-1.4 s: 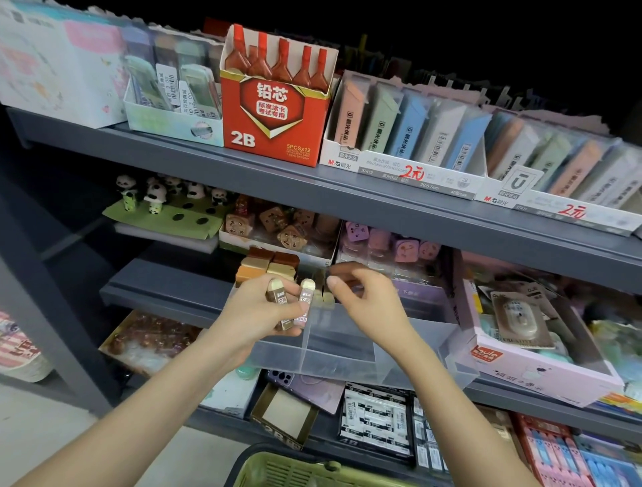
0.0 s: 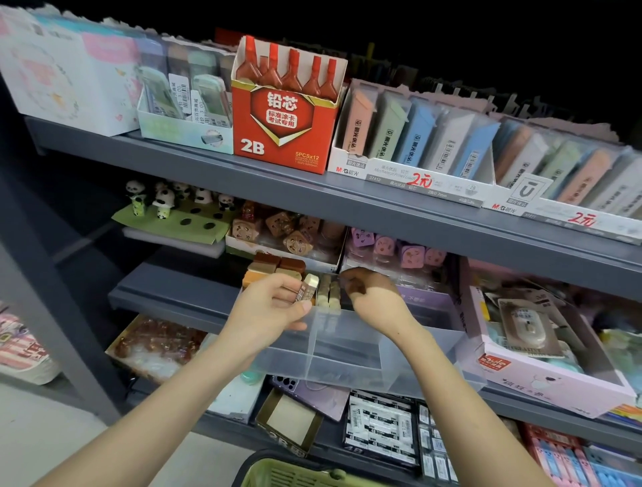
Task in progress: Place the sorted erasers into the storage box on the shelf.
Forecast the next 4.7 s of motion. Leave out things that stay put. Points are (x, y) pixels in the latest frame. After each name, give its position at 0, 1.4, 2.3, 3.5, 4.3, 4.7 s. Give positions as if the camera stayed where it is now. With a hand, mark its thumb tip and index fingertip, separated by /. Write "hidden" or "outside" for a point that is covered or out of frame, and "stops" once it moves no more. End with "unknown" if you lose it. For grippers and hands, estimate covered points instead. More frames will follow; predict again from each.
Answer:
brown-sleeved 2B eraser: (306, 291) (333, 282) hidden hidden hidden hidden
brown-sleeved 2B eraser: hidden hidden hidden hidden (351, 485) (379, 399)
brown-sleeved 2B eraser: hidden hidden hidden hidden (332, 473) (339, 410)
brown-sleeved 2B eraser: hidden hidden hidden hidden (321, 486) (323, 402)
left hand: (308, 302)/(309, 289) (331, 316)/(325, 302) (295, 391)/(293, 377) outside/(241, 480) (343, 483)/(355, 460) (350, 402)/(356, 397)
right hand: (356, 287)/(338, 276) (343, 280)/(336, 276) (421, 383)/(414, 380) outside outside/(340, 434) (372, 393)/(377, 363)

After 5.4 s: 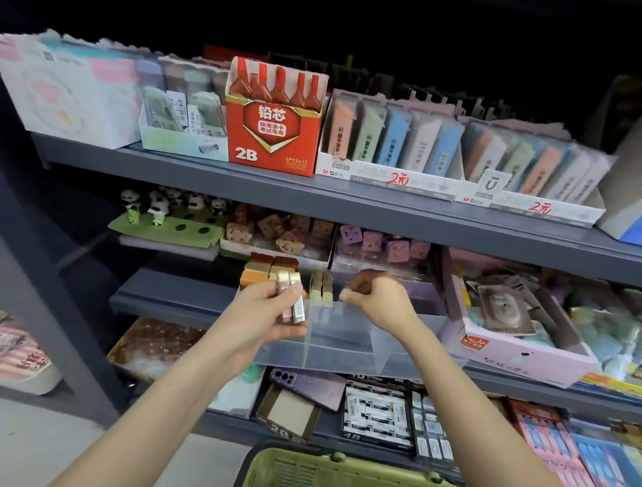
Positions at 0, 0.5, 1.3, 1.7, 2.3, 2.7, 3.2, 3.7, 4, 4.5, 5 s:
brown-sleeved 2B eraser: (346, 292) (338, 303) stops
brown-sleeved 2B eraser: (297, 298) (308, 296) (362, 281) hidden hidden hidden hidden hidden hidden hidden hidden
brown-sleeved 2B eraser: (284, 295) (292, 294) (283, 287) (299, 286) (321, 292) (360, 273) (341, 289) hidden hidden hidden hidden
left hand: (302, 285)/(308, 295) (313, 299)/(316, 295) (292, 275)/(300, 286) (298, 282)/(301, 283) (317, 292)/(323, 288) (314, 288)/(320, 282) (303, 318)/(300, 295) (303, 315)/(300, 296) (297, 319)/(296, 301) (290, 336)/(288, 326) outside/(255, 466)
right hand: (339, 292)/(348, 294) (342, 303)/(336, 293) (370, 277)/(362, 278) (344, 289)/(336, 289) (342, 287)/(334, 275) (371, 268)/(373, 266) (346, 288)/(334, 286) (345, 288)/(337, 284) (345, 289)/(340, 285) (384, 332)/(377, 319) outside

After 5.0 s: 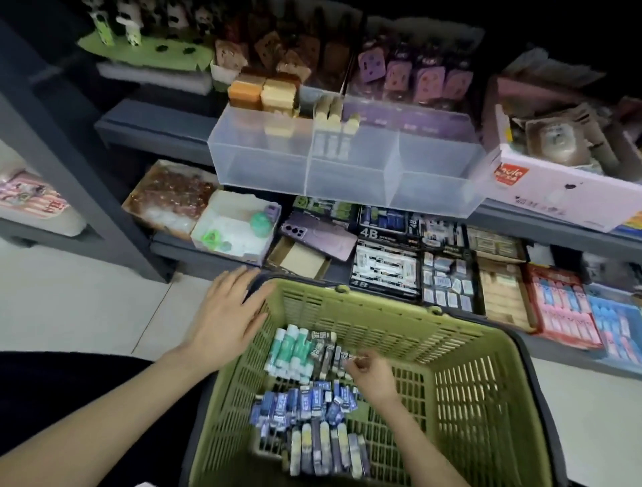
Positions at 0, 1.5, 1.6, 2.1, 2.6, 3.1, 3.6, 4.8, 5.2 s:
brown-sleeved 2B eraser: hidden hidden hidden hidden (387, 234) (384, 198) (363, 116) (363, 132) (363, 132)
brown-sleeved 2B eraser: hidden hidden hidden (355, 295) (317, 211) (356, 194) (337, 136) (314, 99) (358, 80)
brown-sleeved 2B eraser: hidden hidden hidden hidden (318, 239) (319, 203) (307, 155) (291, 131) (302, 126)
left hand: (263, 312)/(263, 292) (265, 317)/(258, 296) (264, 317)/(258, 299) (356, 281)/(356, 278) (321, 210)/(340, 213) (390, 148)/(384, 167) (354, 88)/(356, 109) (328, 103)/(328, 96) (346, 84)/(347, 88)
right hand: (341, 359)/(356, 351) (336, 352)/(342, 354) (340, 350)/(355, 350) (328, 302)/(326, 295) (381, 258)/(380, 181) (374, 178)/(374, 159) (383, 107)/(380, 102) (377, 108)/(375, 106) (368, 91)/(371, 71)

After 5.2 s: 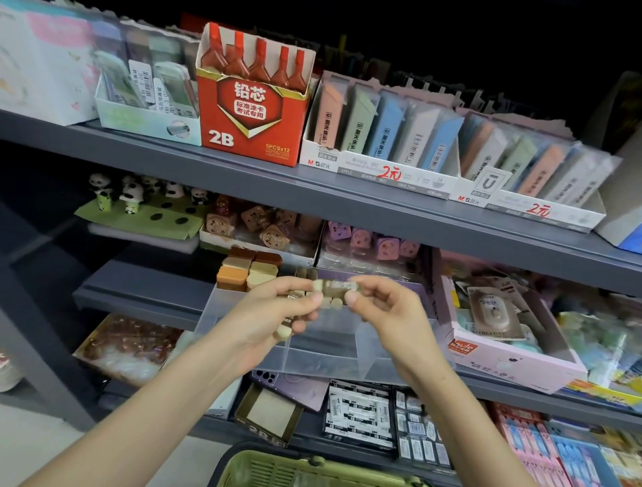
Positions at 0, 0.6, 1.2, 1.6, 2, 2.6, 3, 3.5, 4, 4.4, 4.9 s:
brown-sleeved 2B eraser: (334, 288) (348, 302) (345, 289) hidden hidden hidden hidden hidden hidden hidden hidden
brown-sleeved 2B eraser: (286, 326) (304, 299) (276, 289) (276, 288) (299, 309) (333, 301) (353, 280) (336, 287) hidden hidden hidden
left hand: (325, 298)/(324, 289) (339, 300)/(344, 295) (291, 290)/(300, 280) (290, 289)/(300, 281) (297, 295)/(305, 274) (328, 295)/(323, 278) (321, 287)/(338, 273) (311, 292)/(332, 277) (311, 291)/(331, 276) (310, 291)/(335, 276) (290, 353)/(296, 339)
right hand: (342, 295)/(344, 282) (338, 310)/(340, 295) (355, 286)/(341, 280) (347, 290)/(333, 287) (349, 293)/(339, 279) (338, 311)/(340, 304) (364, 276)/(359, 275) (351, 279)/(338, 278) (349, 290)/(331, 293) (345, 285)/(330, 279) (388, 367)/(379, 354)

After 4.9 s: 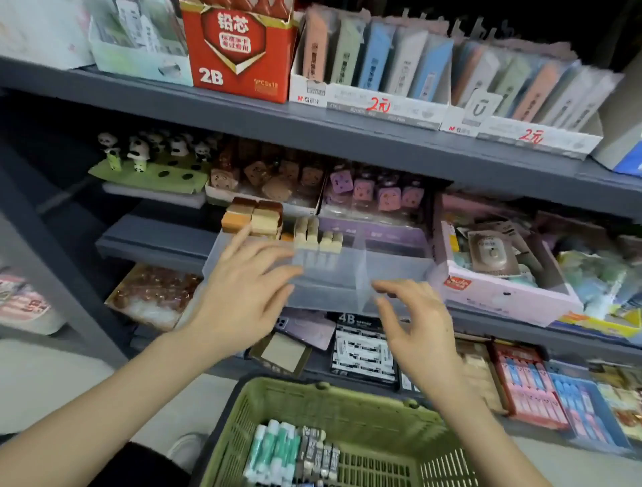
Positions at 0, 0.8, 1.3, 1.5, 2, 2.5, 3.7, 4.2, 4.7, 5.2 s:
brown-sleeved 2B eraser: hidden (335, 458) (332, 461) (331, 458) (333, 452) (338, 428) (364, 223) (334, 226) hidden hidden
brown-sleeved 2B eraser: hidden (319, 454) (315, 455) (316, 456) (319, 449) (315, 430) (287, 248) (281, 240) (285, 243) (296, 242)
brown-sleeved 2B eraser: hidden (327, 456) (324, 458) (323, 457) (325, 449) (325, 425) (296, 236) (288, 228) (292, 231) (301, 228)
left hand: (288, 282)/(295, 274) (241, 418)/(239, 392) (243, 417)/(243, 389) (243, 417)/(243, 388) (238, 418)/(242, 388) (305, 410)/(304, 402) (285, 229)/(286, 232) (278, 218)/(282, 224) (281, 220)/(283, 224) (288, 216)/(291, 217)
right hand: (380, 295)/(372, 285) (317, 460)/(336, 456) (312, 464)/(330, 465) (311, 462)/(324, 475) (315, 460)/(329, 453) (311, 453)/(308, 433) (365, 227)/(373, 236) (338, 220)/(331, 223) (338, 224)/(323, 234) (316, 212)/(310, 224)

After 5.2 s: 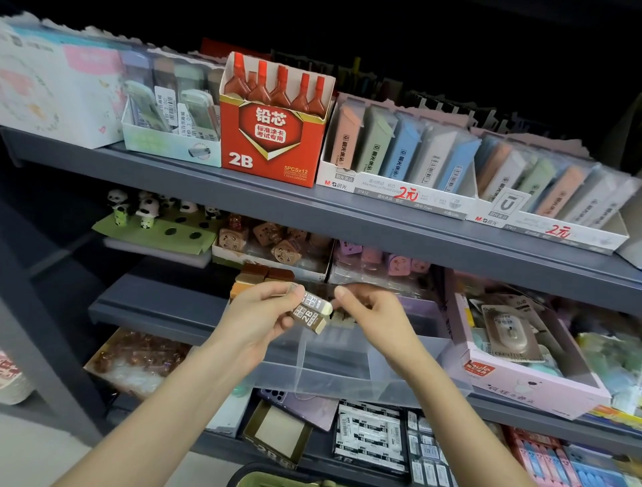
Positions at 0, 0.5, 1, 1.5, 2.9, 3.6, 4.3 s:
brown-sleeved 2B eraser: (309, 318) (369, 288) (341, 297) hidden hidden hidden hidden
brown-sleeved 2B eraser: (316, 303) (314, 311) (310, 311) (314, 307) (386, 305) (347, 305) hidden
left hand: (303, 291)/(305, 290) (296, 294)/(297, 283) (294, 294)/(295, 284) (296, 296)/(297, 285) (344, 306)/(352, 295) (345, 326)/(349, 304) (345, 325)/(350, 301)
right hand: (333, 288)/(326, 300) (383, 285)/(373, 291) (349, 291)/(337, 290) (358, 295)/(343, 288) (383, 294)/(386, 294) (356, 293)/(342, 295) (364, 297)/(350, 287)

